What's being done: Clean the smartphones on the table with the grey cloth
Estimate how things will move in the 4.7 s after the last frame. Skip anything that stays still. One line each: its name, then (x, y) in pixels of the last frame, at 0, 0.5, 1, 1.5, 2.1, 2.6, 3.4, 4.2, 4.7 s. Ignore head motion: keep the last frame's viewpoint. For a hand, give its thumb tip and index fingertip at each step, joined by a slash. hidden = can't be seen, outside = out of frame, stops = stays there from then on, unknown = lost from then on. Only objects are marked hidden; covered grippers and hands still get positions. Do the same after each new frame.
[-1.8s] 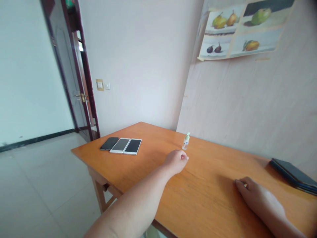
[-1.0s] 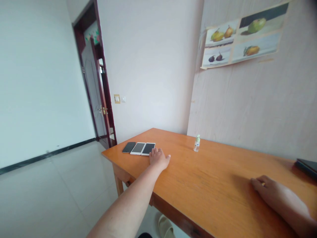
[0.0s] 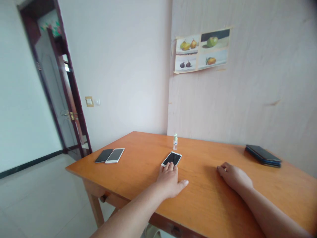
white smartphone: (171, 160) (191, 163) (193, 164) (194, 166) (193, 166) (194, 166) (195, 165) (194, 167) (194, 169)
small grey cloth: hidden hidden (215, 166) (206, 167) (206, 168) (205, 166) (188, 170) (204, 164) (202, 161)
left hand: (188, 181)/(177, 166) (195, 177)/(189, 165) (189, 177)/(186, 162) (194, 182)/(189, 162) (193, 181)/(189, 163) (192, 179)/(189, 164) (192, 178)/(189, 163) (195, 182)/(191, 162) (197, 186)/(192, 159)
right hand: (219, 167)/(221, 171) (219, 166)/(221, 170) (218, 166)/(216, 168) (210, 171)/(204, 169) (208, 171)/(204, 162) (210, 170)/(203, 168) (195, 183)/(187, 172) (204, 170)/(203, 164) (201, 172)/(200, 164)

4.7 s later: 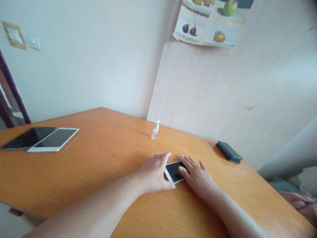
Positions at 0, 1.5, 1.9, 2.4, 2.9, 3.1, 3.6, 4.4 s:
white smartphone: (176, 171) (178, 171) (179, 170) (179, 168) (176, 166) (175, 165) (175, 165) (180, 167)
small grey cloth: (181, 157) (185, 157) (173, 164) (175, 167) (181, 167) (188, 162) (188, 161) (174, 163)
left hand: (173, 188)/(172, 155) (174, 190)/(170, 152) (175, 188)/(170, 152) (172, 184)/(168, 154) (169, 180)/(166, 155) (168, 181)/(167, 155) (167, 179)/(167, 155) (169, 180)/(169, 156)
right hand: (179, 170)/(179, 159) (181, 168)/(182, 158) (177, 186)/(172, 166) (176, 195)/(173, 170) (178, 192)/(177, 168) (181, 181)/(184, 163) (181, 175)/(182, 162) (175, 183)/(170, 165)

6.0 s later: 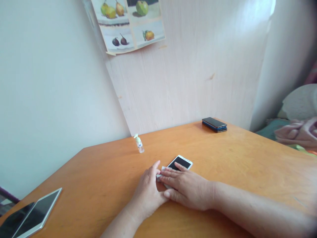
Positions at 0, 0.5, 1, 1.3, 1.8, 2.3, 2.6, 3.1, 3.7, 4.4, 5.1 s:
white smartphone: (176, 169) (175, 169) (171, 167) (170, 169) (170, 169) (170, 169) (172, 168) (170, 166) (170, 169) (172, 166) (172, 167)
small grey cloth: (160, 175) (159, 175) (162, 176) (182, 155) (179, 159) (178, 158) (167, 174) (186, 159) (185, 161) (187, 150) (181, 153)
left hand: (170, 190)/(159, 163) (169, 189)/(159, 163) (166, 185)/(157, 163) (167, 187)/(158, 164) (168, 188)/(159, 166) (168, 188)/(160, 166) (167, 188)/(164, 172) (163, 175)/(164, 177) (160, 172)/(163, 174) (161, 174)/(164, 172) (162, 174)/(164, 176)
right hand: (167, 195)/(158, 178) (166, 207)/(156, 181) (168, 209)/(160, 179) (178, 171)/(180, 157) (177, 177)/(177, 161) (178, 173)/(176, 161) (180, 186)/(165, 183) (184, 151)/(184, 153) (182, 154)/(181, 158) (187, 151)/(183, 151) (185, 154)/(178, 154)

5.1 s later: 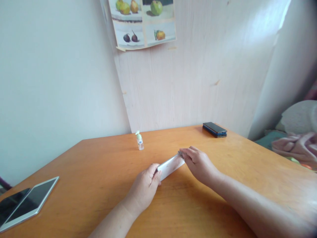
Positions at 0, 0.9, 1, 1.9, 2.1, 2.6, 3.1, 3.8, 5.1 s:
white smartphone: (171, 166) (171, 168) (171, 167) (171, 167) (171, 166) (167, 170) stops
small grey cloth: (181, 153) (170, 162) (177, 157) (173, 159) (183, 153) (180, 160) (181, 160) (180, 163) (155, 180)
left hand: (161, 172)/(163, 174) (164, 173)/(165, 177) (163, 173)/(164, 177) (163, 173)/(166, 174) (162, 172)/(163, 175) (158, 171)/(158, 170) (166, 186)/(158, 174) (169, 191)/(158, 175) (165, 190)/(158, 170)
right hand: (184, 155)/(178, 154) (176, 165)/(167, 160) (182, 158)/(174, 155) (176, 165)/(167, 159) (184, 155)/(180, 149) (182, 159)/(179, 160) (183, 160)/(179, 159) (183, 160)/(180, 159) (166, 197)/(156, 180)

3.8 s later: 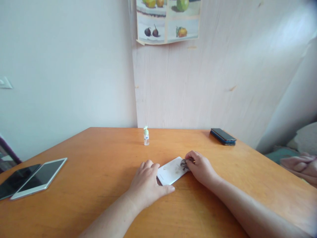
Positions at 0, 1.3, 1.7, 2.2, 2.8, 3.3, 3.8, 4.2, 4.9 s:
small grey cloth: (185, 164) (160, 176) (169, 164) (169, 161) (168, 166) (178, 168) (170, 179) (182, 165) (169, 176)
left hand: (172, 190)/(162, 172) (169, 188)/(163, 167) (168, 189)/(163, 166) (167, 188)/(163, 161) (168, 187)/(163, 165) (168, 188)/(164, 173) (168, 187)/(164, 172) (166, 185)/(165, 170) (165, 182)/(164, 170)
right hand: (189, 161)/(186, 160) (169, 195)/(160, 177) (173, 179)/(167, 167) (171, 170)/(168, 162) (172, 183)/(166, 170) (180, 168)/(176, 166) (173, 182)/(170, 182) (187, 169)/(183, 169) (174, 179)/(170, 177)

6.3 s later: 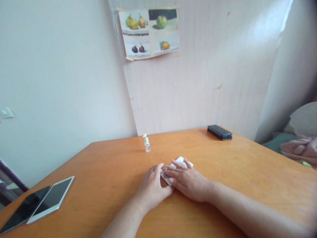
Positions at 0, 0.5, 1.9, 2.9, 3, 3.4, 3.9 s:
small grey cloth: (166, 169) (174, 169) (187, 155) (178, 161) (186, 154) (168, 173) (177, 165)
left hand: (169, 187)/(165, 167) (171, 187)/(168, 175) (167, 172)/(167, 183) (168, 175)/(167, 183) (168, 176)/(166, 184) (170, 175)/(171, 182) (171, 176)/(170, 183)
right hand: (173, 180)/(163, 173) (179, 177)/(170, 172) (187, 152)/(188, 157) (182, 162)/(177, 160) (188, 155)/(185, 154) (174, 175)/(168, 172) (181, 166)/(177, 163)

